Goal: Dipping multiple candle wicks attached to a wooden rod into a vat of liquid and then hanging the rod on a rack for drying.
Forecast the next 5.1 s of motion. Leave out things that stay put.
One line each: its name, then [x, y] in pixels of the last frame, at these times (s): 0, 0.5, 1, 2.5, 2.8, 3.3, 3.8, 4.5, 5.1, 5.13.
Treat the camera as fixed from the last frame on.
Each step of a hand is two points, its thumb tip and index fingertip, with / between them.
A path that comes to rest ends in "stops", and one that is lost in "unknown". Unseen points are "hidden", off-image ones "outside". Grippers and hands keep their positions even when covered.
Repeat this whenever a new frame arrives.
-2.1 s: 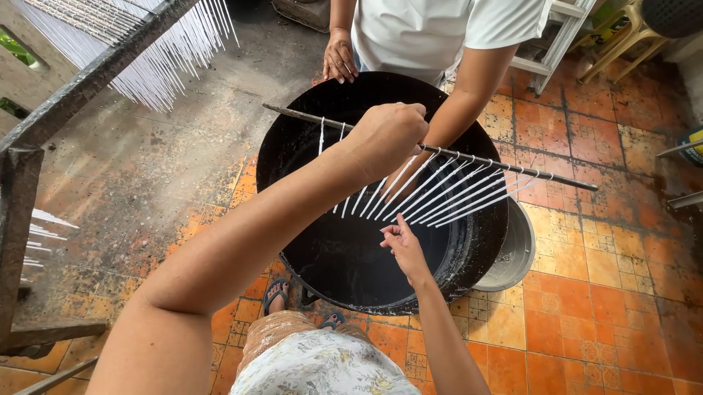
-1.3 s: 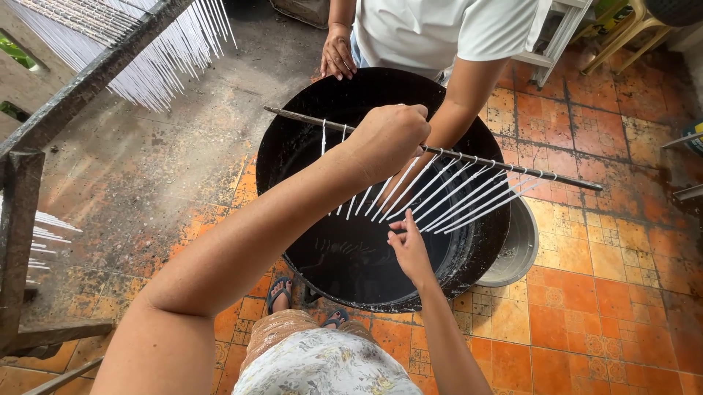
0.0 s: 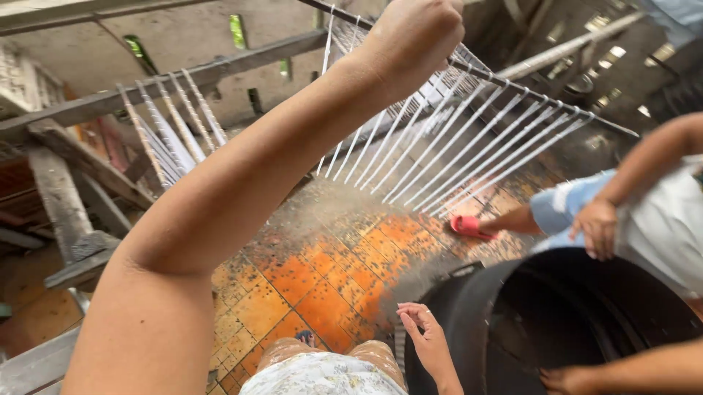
wooden rod with white wicks: [450, 61] outside [286, 59] [239, 122] [235, 124] stops
left hand: [425, 49]/[421, 53] outside [280, 48]/[280, 51] [243, 115]/[243, 118] [242, 118]/[240, 119] [244, 99]/[246, 100] [271, 124]/[278, 136] [309, 123]/[315, 119] [368, 97]/[367, 98] [369, 97]/[368, 98]
right hand: [404, 313]/[396, 315] [377, 214]/[374, 219] [366, 142]/[364, 148] [324, 148]/[322, 154] [321, 149]/[320, 155] [313, 151]/[316, 154] [278, 123]/[269, 134] [299, 131]/[296, 124] [376, 105]/[385, 92] [376, 105]/[385, 92]

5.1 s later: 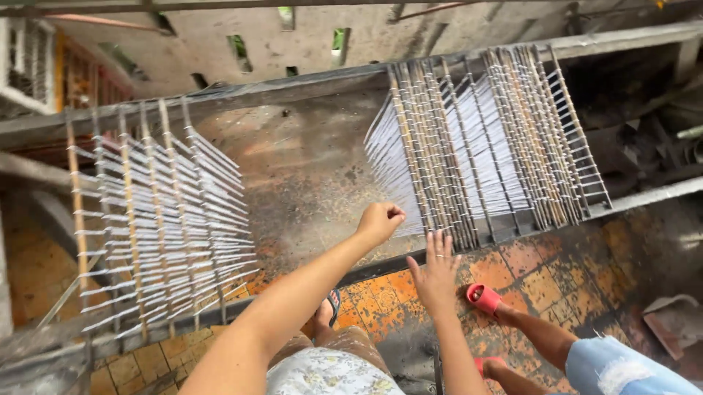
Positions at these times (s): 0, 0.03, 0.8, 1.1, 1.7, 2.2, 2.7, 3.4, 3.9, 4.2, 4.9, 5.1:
wooden rod with white wicks: [410, 157] [410, 157] [383, 168] [354, 183] outside hidden hidden hidden hidden outside outside outside
left hand: [404, 219]/[404, 217] [406, 216]/[405, 214] [390, 202]/[380, 197] [344, 227]/[343, 224] outside unknown
right hand: [405, 258]/[428, 235] [406, 258]/[428, 235] [431, 271]/[438, 253] [412, 331]/[424, 311] outside unknown

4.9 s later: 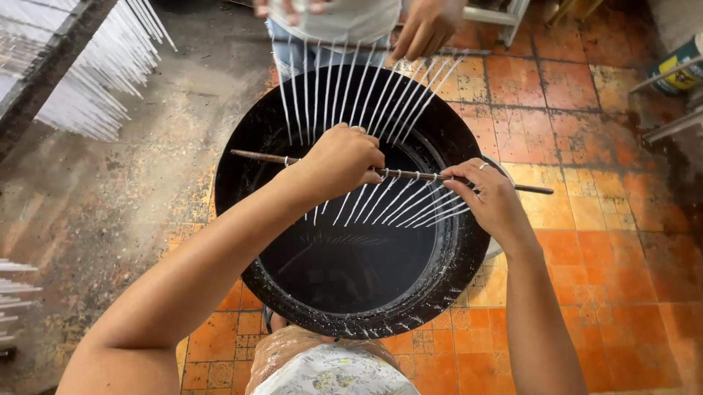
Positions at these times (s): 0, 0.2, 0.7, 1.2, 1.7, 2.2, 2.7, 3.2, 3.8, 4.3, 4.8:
wooden rod with white wicks: [392, 173] [385, 166] [354, 239] [345, 257] [352, 239] [357, 195] [357, 199] [355, 164] [345, 222] [340, 246] [341, 242]
left hand: [378, 180]/[378, 171] [370, 170]/[371, 166] [342, 243]/[340, 238] [334, 258]/[333, 253] [341, 242]/[339, 235] [344, 199]/[342, 191] [338, 203]/[336, 190] [338, 169]/[336, 162] [327, 225]/[328, 217] [323, 247]/[323, 241] [324, 243]/[324, 236]
right hand: [444, 183]/[443, 177] [433, 170]/[432, 166] [383, 245]/[384, 243] [369, 266]/[369, 264] [383, 247]/[384, 246] [401, 206]/[402, 203] [416, 213]/[417, 206] [406, 175]/[408, 170] [372, 228]/[374, 225] [366, 254]/[367, 251] [368, 249]/[368, 246]

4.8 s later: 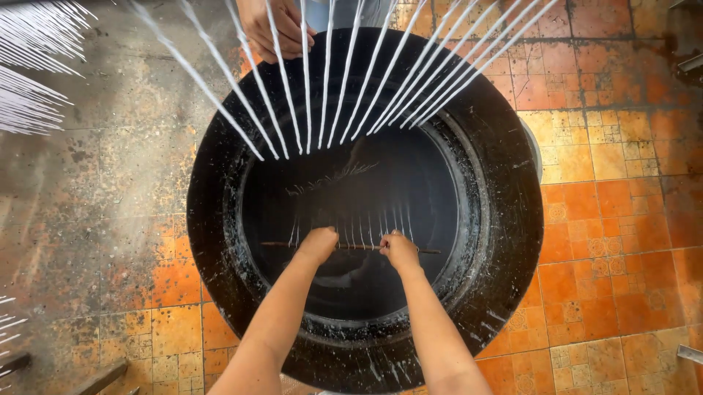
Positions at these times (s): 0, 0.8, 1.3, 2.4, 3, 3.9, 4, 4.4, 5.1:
wooden rod with white wicks: [351, 247] [400, 211] [401, 259] [448, 274] [462, 271] [483, 264] [475, 263] [450, 292] [423, 258]
left hand: [332, 250]/[331, 241] [362, 218]/[351, 210] [357, 263]/[340, 258] [300, 277]/[286, 240] [296, 271]/[289, 230] [301, 315]/[268, 306] [307, 350]/[256, 351] outside [374, 265]/[373, 243]
right hand: [383, 252]/[383, 249] [491, 236]/[497, 210] [521, 287]/[529, 268] [558, 326]/[565, 309] [578, 331]/[588, 312] [611, 331]/[622, 317] [594, 332]/[606, 311] [556, 340]/[564, 328] [511, 289]/[519, 270]

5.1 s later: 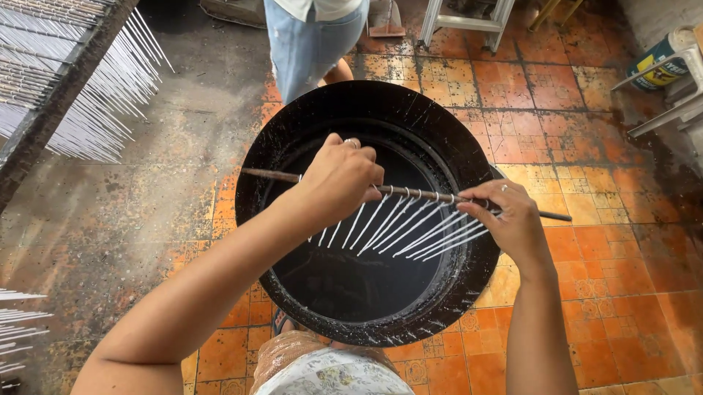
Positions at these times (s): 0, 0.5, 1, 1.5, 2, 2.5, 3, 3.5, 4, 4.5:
wooden rod with white wicks: [406, 192] [388, 164] [355, 240] [354, 247] [368, 194] [398, 124] [392, 147] [400, 163] [397, 168] [395, 176]
left hand: [376, 198]/[376, 184] [364, 165]/[361, 160] [338, 242]/[338, 235] [336, 250]/[337, 244] [349, 195]/[346, 189] [383, 133]/[389, 108] [336, 269]/[330, 278] [334, 253]/[335, 250] [323, 162]/[326, 152] [333, 173]/[335, 163]
right hand: [460, 207]/[465, 198] [424, 177]/[429, 172] [380, 247]/[381, 243] [377, 255]/[379, 252] [399, 201]/[400, 197] [445, 141]/[450, 134] [446, 163]/[449, 159] [452, 179]/[455, 175] [453, 184]/[456, 180] [448, 191]/[452, 186]

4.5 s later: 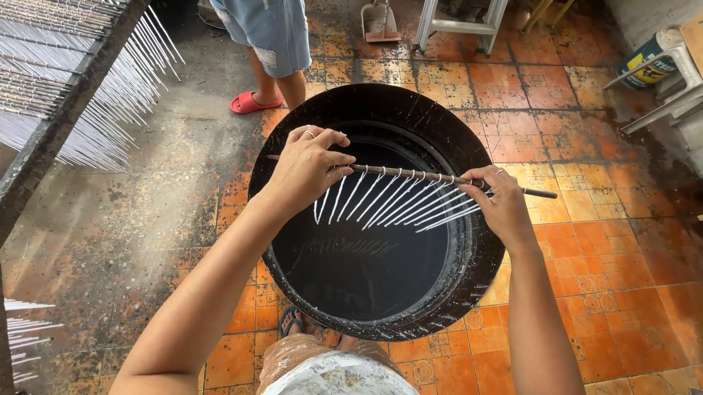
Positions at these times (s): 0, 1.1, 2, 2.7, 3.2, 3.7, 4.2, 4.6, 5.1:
wooden rod with white wicks: [409, 173] [408, 181] [385, 142] [356, 238] [361, 222] [385, 163] [408, 172] [429, 192] [448, 200]
left hand: [349, 171]/[351, 162] [394, 181]/[406, 180] [380, 146]/[381, 141] [353, 234]/[354, 237] [361, 222]/[359, 219] [388, 164]/[388, 159] [419, 163]/[420, 162] [434, 177]/[440, 187] [457, 189]/[467, 187]
right hand: [460, 186]/[464, 182] [460, 191]/[463, 186] [448, 170]/[456, 159] [386, 266]/[389, 264] [381, 272]/[385, 267] [379, 277]/[382, 262] [326, 284]/[325, 242] [324, 267]/[324, 256] [333, 276]/[335, 279]

